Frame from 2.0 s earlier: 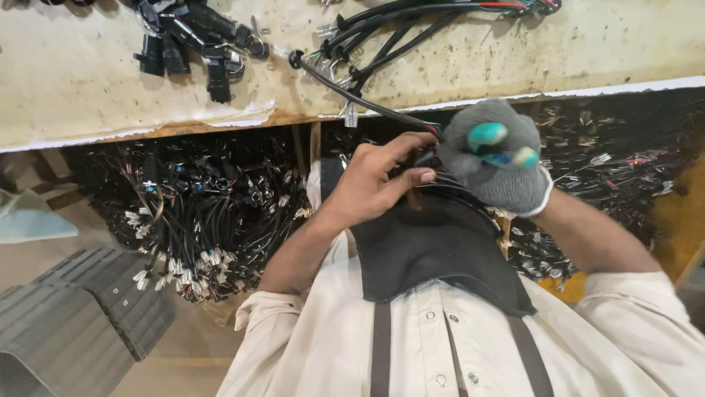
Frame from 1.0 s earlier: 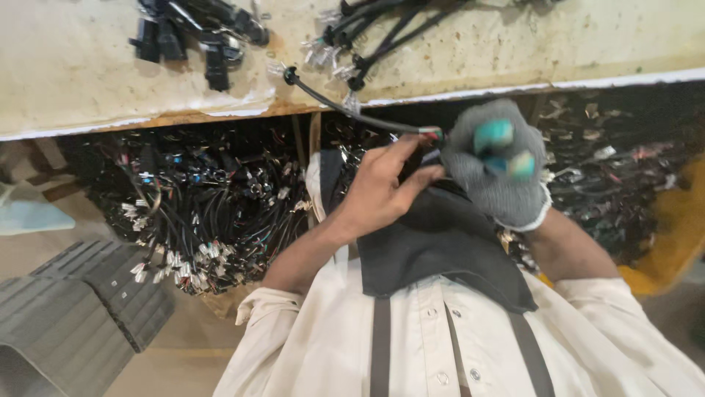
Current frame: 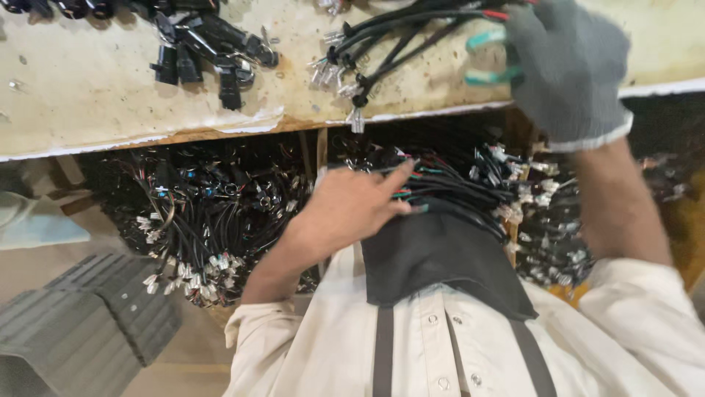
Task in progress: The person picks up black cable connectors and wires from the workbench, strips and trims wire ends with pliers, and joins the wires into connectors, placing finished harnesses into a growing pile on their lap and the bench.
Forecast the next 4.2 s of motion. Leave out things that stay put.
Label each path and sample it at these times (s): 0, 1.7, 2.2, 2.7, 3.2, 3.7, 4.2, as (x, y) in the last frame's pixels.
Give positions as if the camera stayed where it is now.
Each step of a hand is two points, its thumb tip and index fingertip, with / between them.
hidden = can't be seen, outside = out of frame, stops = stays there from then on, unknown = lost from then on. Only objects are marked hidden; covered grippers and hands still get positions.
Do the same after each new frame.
teal-handled pliers: (496, 60) (436, 82) (447, 90) (459, 99) (574, 102) (484, 157) (645, 184)
black sleeved cable: hidden outside outside (463, 3) (501, 46) (409, 78) (393, 94)
black cylindrical connector: (229, 87) (229, 87) (229, 87) (237, 79) (383, 136) (411, 173) (419, 194)
right hand: (506, 52)/(520, 29) (440, 82)/(450, 69) (437, 79)/(445, 59) (466, 85)/(471, 74) (467, 123)/(477, 115) (439, 163)/(438, 153) (469, 179)/(471, 171)

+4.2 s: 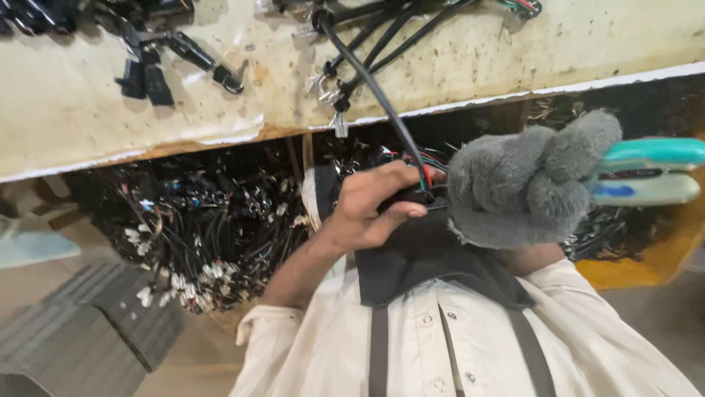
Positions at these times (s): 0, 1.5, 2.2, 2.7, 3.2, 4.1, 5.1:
teal-handled pliers: (633, 173) (530, 197) (608, 169) (649, 146) (496, 53) (531, 124) (549, 31)
black sleeved cable: hidden (410, 92) (343, 137) (367, 145) hidden hidden hidden
black cylindrical connector: (194, 54) (389, 158) (400, 191) (412, 190) hidden hidden hidden
black sleeved cable: hidden hidden (411, 40) (411, 40) (419, 59) (376, 77) hidden
black cylindrical connector: (157, 86) (157, 86) (157, 86) (157, 86) (157, 86) (406, 160) hidden
left hand: (427, 215)/(430, 174) (398, 173)/(409, 137) (423, 204)/(422, 163) (442, 205)/(442, 148) (201, 89)/(108, 66) (413, 166)/(416, 142) (386, 201)/(407, 162)
right hand: (458, 175)/(460, 166) (424, 188)/(438, 182) (452, 160)/(456, 139) (474, 137)/(473, 121) (488, 61)/(522, 35) (464, 151)/(461, 129) (499, 42)/(498, 25)

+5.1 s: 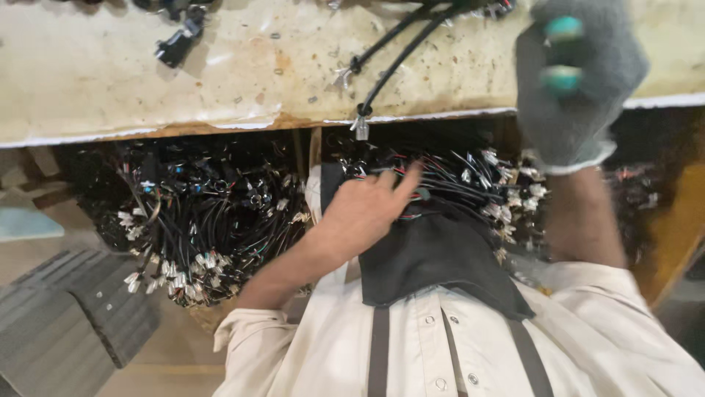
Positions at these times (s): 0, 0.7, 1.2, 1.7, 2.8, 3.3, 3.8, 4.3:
teal-handled pliers: (563, 53) (581, 85) (527, 77) (501, 93) (458, 225) (609, 156) (543, 63) (407, 60)
black sleeved cable: hidden (422, 58) (429, 48) (412, 40) (406, 79) (400, 75) (402, 80) (393, 101)
black cylindrical connector: (176, 46) (176, 46) (176, 46) (212, 70) (417, 172) (414, 176) (403, 170) (412, 208)
left hand: (388, 205)/(412, 168) (541, 358)/(568, 363) (463, 286)/(493, 288) (252, 76)/(209, 67) (433, 179)/(443, 154) (420, 188)/(426, 157) (414, 182)/(419, 156) (401, 209)/(414, 152)
right hand: (515, 59)/(515, 43) (564, 81)/(560, 66) (511, 103)/(499, 78) (509, 101)/(528, 83) (439, 192)/(445, 186) (461, 133)/(466, 134) (460, 95)/(465, 97) (408, 65)/(413, 58)

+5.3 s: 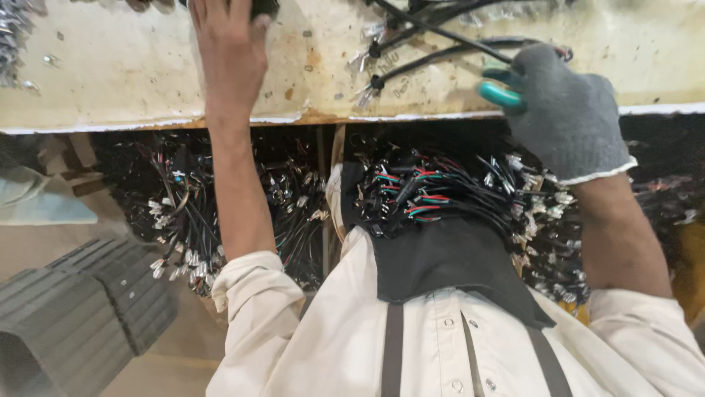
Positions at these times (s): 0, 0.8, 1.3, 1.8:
teal-handled pliers: (503, 88) (523, 145) (649, 151) (526, 85)
black sleeved cable: (446, 33) (402, 75) (408, 97) hidden
black cylindrical connector: hidden (433, 174) (430, 194) hidden
right hand: (509, 101)/(533, 81) (463, 159)/(471, 157) (480, 154)/(492, 141) (524, 84)/(550, 70)

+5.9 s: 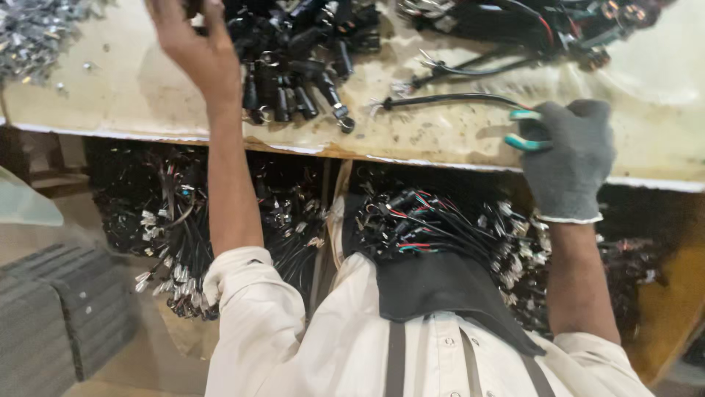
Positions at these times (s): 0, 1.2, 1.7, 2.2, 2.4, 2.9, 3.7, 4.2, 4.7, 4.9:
teal-handled pliers: (529, 130) (656, 252) (554, 81) (559, 85) (496, 163) (517, 157) (456, 268) (621, 243) (504, 65) (486, 124)
black sleeved cable: (457, 97) (414, 141) hidden hidden hidden hidden hidden hidden hidden hidden
black cylindrical connector: (196, 13) (433, 215) (414, 204) hidden hidden hidden hidden hidden hidden hidden
black sleeved cable: hidden (484, 86) (484, 86) (493, 89) (439, 116) (484, 78) (476, 127) (378, 172) hidden hidden
black cylindrical connector: hidden hidden hidden (327, 54) (320, 70) (439, 170) (441, 201) (425, 217) hidden hidden
left hand: outside (449, 220)/(455, 195) (418, 227)/(436, 193) (346, 61)/(321, 24) (332, 62)/(313, 41) (429, 187)/(447, 173) (453, 208)/(465, 194) (448, 230)/(457, 204) (405, 215)/(408, 178) (343, 113)/(342, 73)
right hand: (528, 129)/(539, 119) (485, 217)/(492, 204) (579, 81)/(593, 68) (566, 87)/(582, 71) (509, 154)/(518, 133) (514, 145)/(537, 138) (473, 246)/(476, 229) (465, 206)/(471, 208) (534, 57)/(533, 49) (512, 120)/(515, 98)

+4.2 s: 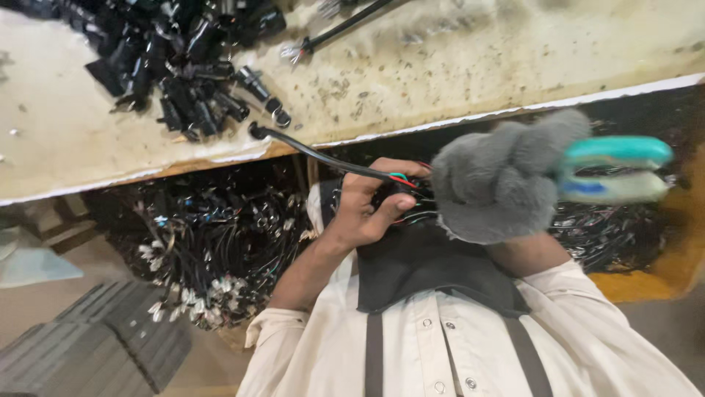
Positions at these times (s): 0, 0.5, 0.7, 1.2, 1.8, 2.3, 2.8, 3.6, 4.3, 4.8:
teal-handled pliers: (604, 171) outside (437, 72) (431, 104) (461, 171) (551, 78) (462, 66) (484, 162) (411, 8) (478, 86)
black sleeved cable: hidden hidden (404, 21) (395, 33) (342, 101) (359, 128) hidden hidden hidden hidden
black cylindrical connector: (253, 85) (253, 85) (252, 84) (318, 123) (395, 173) (406, 195) hidden hidden hidden hidden
black sleeved cable: hidden hidden (426, 19) (426, 19) (426, 19) (426, 19) (433, 19) (404, 70) (426, 95) (452, 234)
black cylindrical connector: hidden hidden hidden hidden hidden hidden hidden (406, 165) (446, 207) (398, 237)
left hand: (418, 199)/(422, 169) (378, 191)/(371, 153) (283, 103)/(265, 61) (327, 135)/(308, 108) (411, 173)/(413, 150) (421, 205)/(420, 156) unknown
right hand: (432, 169)/(439, 169) outside (465, 59)/(460, 34) (450, 107)/(454, 94) (433, 186)/(431, 169) (431, 124)/(442, 102) (462, 76)/(489, 56) (446, 157)/(446, 149) (381, 16)/(383, 20) (496, 78)/(490, 56)

